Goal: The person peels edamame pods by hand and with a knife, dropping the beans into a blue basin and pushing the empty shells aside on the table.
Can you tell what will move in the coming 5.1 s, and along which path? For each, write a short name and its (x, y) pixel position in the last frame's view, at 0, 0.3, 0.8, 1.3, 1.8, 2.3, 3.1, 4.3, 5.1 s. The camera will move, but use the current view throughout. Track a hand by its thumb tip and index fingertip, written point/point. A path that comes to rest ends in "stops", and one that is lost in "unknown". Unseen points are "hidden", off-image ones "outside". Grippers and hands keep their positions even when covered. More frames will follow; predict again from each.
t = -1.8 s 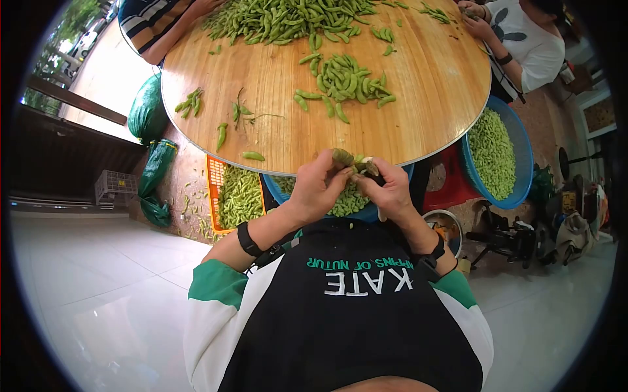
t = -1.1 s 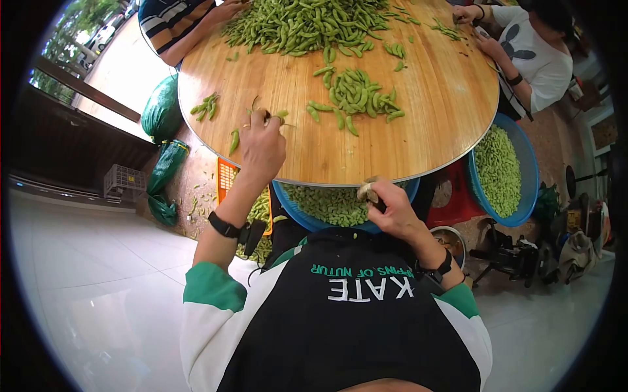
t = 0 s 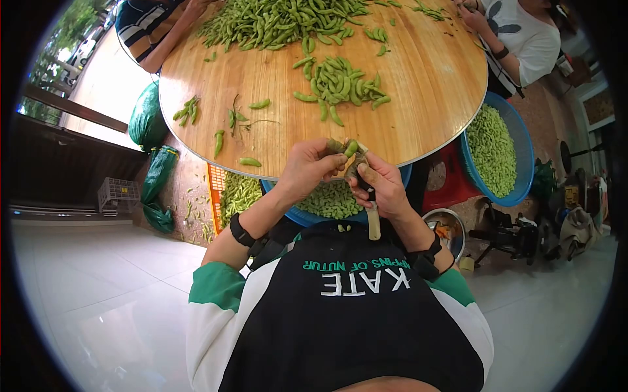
green edamame pod: (350, 149) (352, 151) (354, 151) (352, 155) (351, 172) (301, 157) (234, 139) stops
green edamame pod: (305, 97) (305, 97) (305, 97) (305, 97) (305, 97) (305, 97) (346, 140) (355, 151) (356, 159)
left hand: (342, 159)/(344, 157) (342, 159)/(341, 159) (346, 157)/(343, 153) (343, 164)/(333, 168) (341, 186)/(333, 184) (262, 129)/(267, 118) (335, 148)/(336, 146) (344, 156)/(343, 153) (346, 159)/(349, 168)
right hand: (364, 165)/(348, 151) (361, 165)/(348, 154) (367, 159)/(357, 156) (361, 169)/(352, 164) (351, 181)/(348, 168) (349, 200)/(344, 185) (360, 157)/(345, 139) (367, 166)/(354, 159) (366, 169)/(356, 164)

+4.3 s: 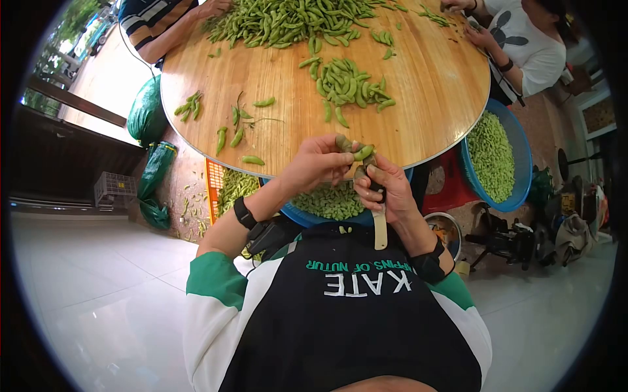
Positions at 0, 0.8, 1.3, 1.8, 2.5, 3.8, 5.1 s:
green edamame pod: (363, 153) (363, 162) (363, 166) (362, 179) (355, 175) (308, 125) (308, 125)
green edamame pod: (327, 112) (327, 112) (327, 112) (327, 112) (327, 112) (358, 147) (361, 156)
left hand: (350, 157)/(350, 155) (352, 160)/(354, 170) (366, 168)/(366, 166) (357, 175)/(365, 165) (343, 180)/(341, 174) (349, 159)/(349, 151) (351, 162)/(355, 164)
right hand: (374, 168)/(361, 161) (372, 171)/(362, 166) (369, 168)/(369, 170) (372, 175)/(373, 175) (364, 171)/(363, 171) (372, 165)/(354, 154) (366, 171)/(357, 165)

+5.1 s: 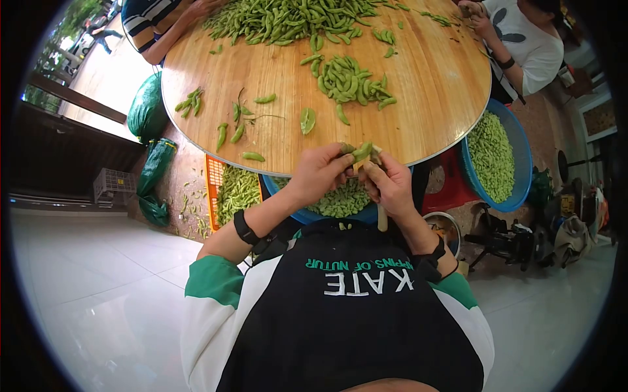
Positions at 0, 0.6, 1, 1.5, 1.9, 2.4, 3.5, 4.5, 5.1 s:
green edamame pod: (362, 153) (356, 180) (359, 182) (315, 147) (280, 120) stops
green edamame pod: (341, 115) (341, 115) (341, 115) (341, 115) (345, 118) (365, 143) (368, 155) (370, 152) hidden
left hand: (351, 159)/(356, 161) (346, 185)/(344, 184) (345, 179)/(348, 173) (305, 116)/(309, 108) (338, 124)/(344, 113) (357, 147)/(356, 143) (358, 158)/(361, 159) (355, 160)/(355, 161) (292, 107)/(291, 102)
right hand: (367, 168)/(358, 161) (366, 179)/(369, 169) (371, 180)/(377, 171) (358, 185)/(360, 174) (375, 169)/(367, 156) (373, 160)/(361, 146) (382, 164)/(368, 160) (373, 159)/(379, 143) (363, 187)/(364, 179)

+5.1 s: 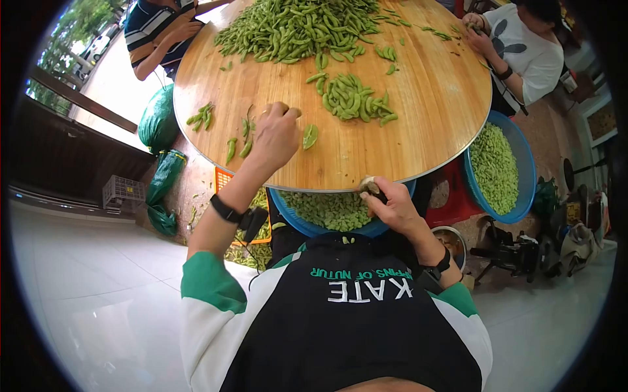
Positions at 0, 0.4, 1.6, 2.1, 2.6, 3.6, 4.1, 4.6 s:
small knife with pale handle: hidden hidden (384, 221) (385, 222) (379, 220) (392, 226) (398, 229) (387, 220)
left hand: (297, 124)/(296, 119) (324, 104)/(314, 97) (357, 169)/(356, 171) (365, 169)/(365, 168) (358, 165)/(357, 168) (282, 126)/(287, 119) (299, 73)/(301, 67) (318, 77)/(320, 75)
right hand: (364, 200)/(365, 193) (359, 202)/(361, 196) (378, 178)/(364, 165) (384, 168)/(374, 164) (376, 172)/(369, 167) (368, 212)/(361, 203) (372, 201)/(367, 189) (375, 186)/(367, 171)

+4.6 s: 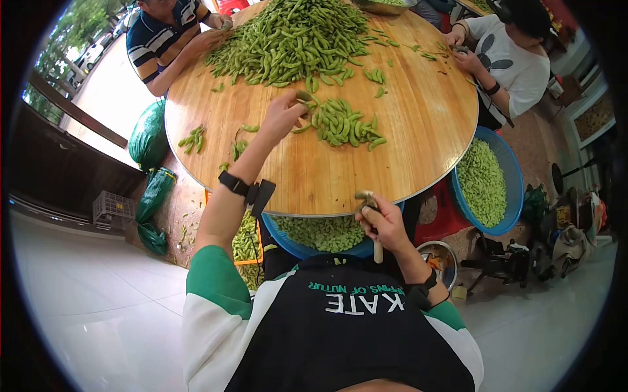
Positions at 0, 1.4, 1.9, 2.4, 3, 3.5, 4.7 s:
green edamame pod: (308, 104) (362, 185) (361, 186) (355, 201) hidden hidden (265, 141)
green edamame pod: (301, 128) (301, 128) (301, 128) (301, 128) hidden hidden (355, 181)
left hand: (309, 104)/(310, 101) (352, 190)/(350, 190) (350, 188)/(351, 186) (349, 210)/(350, 204) (299, 131)/(302, 125) (312, 96)/(308, 96) (346, 190)/(347, 186)
right hand: (365, 211)/(357, 196) (373, 196)/(364, 190) (374, 199)/(364, 193) (362, 208)/(366, 192) (344, 230)/(350, 222) (358, 211)/(349, 199) (362, 197)/(351, 182)

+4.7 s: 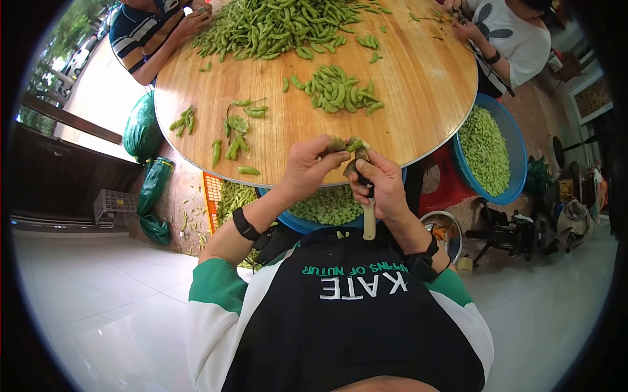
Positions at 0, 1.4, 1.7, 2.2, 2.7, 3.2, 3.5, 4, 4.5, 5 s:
small knife with pale handle: (369, 211) hidden hidden hidden hidden (386, 221) (373, 210) (368, 215) (368, 217) (375, 217)
green edamame pod: (353, 146) (363, 162) (361, 173) (339, 171) (317, 169) (286, 111) stops
green edamame pod: hidden hidden hidden hidden hidden hidden (330, 125) (347, 153) (347, 160) (353, 170)
left hand: (345, 155)/(345, 152) (353, 174)/(346, 177) (356, 180)/(352, 184) (355, 182)/(357, 183) (319, 177)/(320, 168) (326, 109)/(317, 106) (326, 128)/(328, 128) (339, 157)/(341, 158) (336, 157)/(338, 158) (341, 167)/(341, 172)
right hand: (362, 162)/(350, 147) (368, 168)/(374, 148) (368, 178)/(371, 165) (359, 194)/(367, 182) (361, 186)/(360, 180) (360, 184)/(359, 179) (362, 166)/(351, 153) (360, 168)/(344, 157) (355, 178)/(344, 163) (353, 180)/(354, 169)

